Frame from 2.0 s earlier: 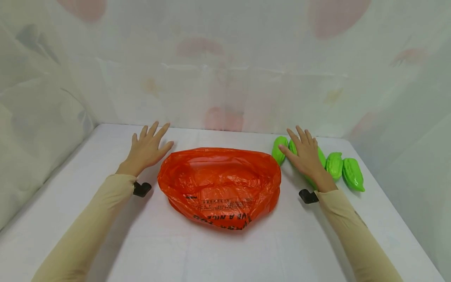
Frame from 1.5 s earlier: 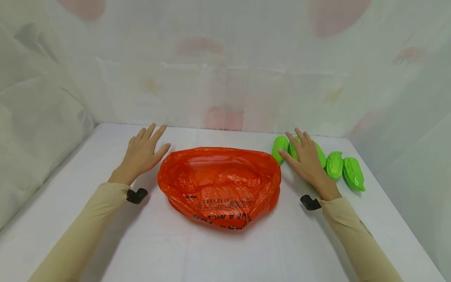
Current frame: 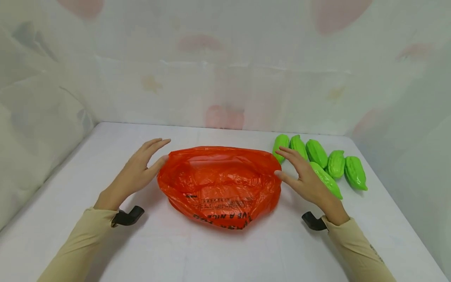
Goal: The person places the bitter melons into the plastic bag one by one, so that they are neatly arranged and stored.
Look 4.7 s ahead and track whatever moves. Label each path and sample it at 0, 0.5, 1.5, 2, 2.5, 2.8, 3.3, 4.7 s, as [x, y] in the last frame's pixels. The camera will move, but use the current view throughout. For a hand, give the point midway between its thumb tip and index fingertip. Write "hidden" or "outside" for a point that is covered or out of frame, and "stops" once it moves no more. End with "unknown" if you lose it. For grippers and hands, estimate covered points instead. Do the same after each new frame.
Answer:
red plastic bag: [221, 186] [221, 186] [220, 186] [221, 183] [222, 176] stops
left hand: [164, 150] [171, 164] [172, 181] [166, 189] [154, 183] [166, 170] [168, 166] [171, 157]
right hand: [271, 163] [265, 173] [267, 183] [271, 189] [283, 182] [277, 180] [271, 171] [264, 171]

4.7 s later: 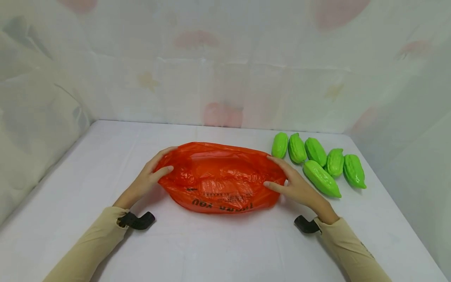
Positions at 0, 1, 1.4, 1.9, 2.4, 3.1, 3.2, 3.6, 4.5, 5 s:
left hand: [169, 157] [169, 162] [170, 166] [175, 172] [172, 168] [171, 176] stops

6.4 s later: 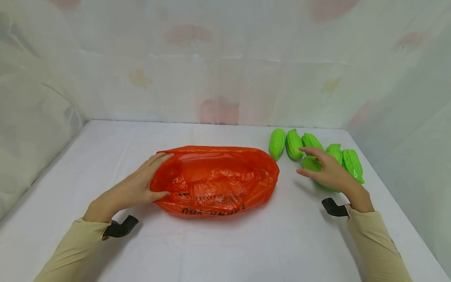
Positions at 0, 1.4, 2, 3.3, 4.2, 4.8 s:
green bitter melon: [319, 174] [316, 175] [312, 175] [308, 171] [298, 164] [290, 163]
right hand: [295, 161] [304, 165] [301, 168] [297, 164] [291, 155] [280, 156]

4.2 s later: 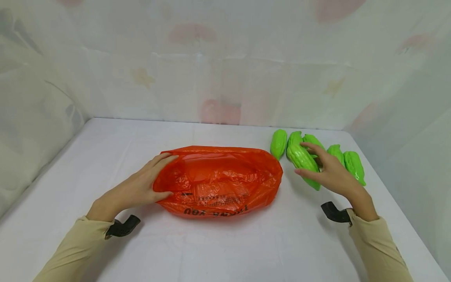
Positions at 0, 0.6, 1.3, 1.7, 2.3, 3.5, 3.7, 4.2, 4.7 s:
green bitter melon: [304, 166] [296, 165] [282, 169] [273, 170] [254, 166] [216, 172] [211, 172] [201, 175] [193, 179]
right hand: [295, 157] [285, 157] [271, 162] [263, 164] [243, 160] [202, 164] [198, 164] [190, 168] [183, 171]

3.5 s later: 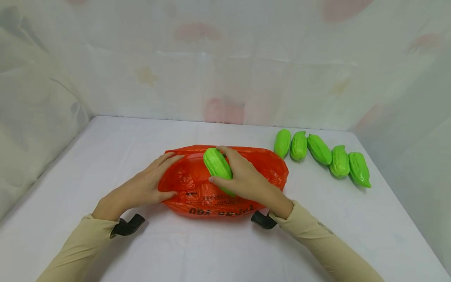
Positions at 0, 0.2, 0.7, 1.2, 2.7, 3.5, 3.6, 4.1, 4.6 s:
green bitter melon: [221, 172] [216, 172] [206, 175] [198, 178] [186, 180] stops
right hand: [207, 163] [204, 164] [195, 167] [188, 171] [184, 172] [201, 162] [202, 161] [216, 155] [239, 139]

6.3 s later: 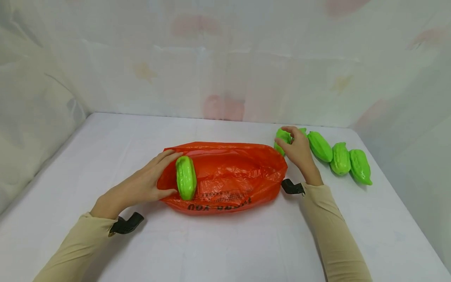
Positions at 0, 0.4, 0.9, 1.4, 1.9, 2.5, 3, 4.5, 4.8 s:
green bitter melon: [283, 141] [283, 140] [281, 139] [279, 139] [279, 141] [278, 142] [278, 143] [281, 132] [280, 131]
right hand: [276, 134] [275, 138] [276, 140] [274, 142] [275, 144] [273, 144] [273, 142] [276, 132] [274, 130]

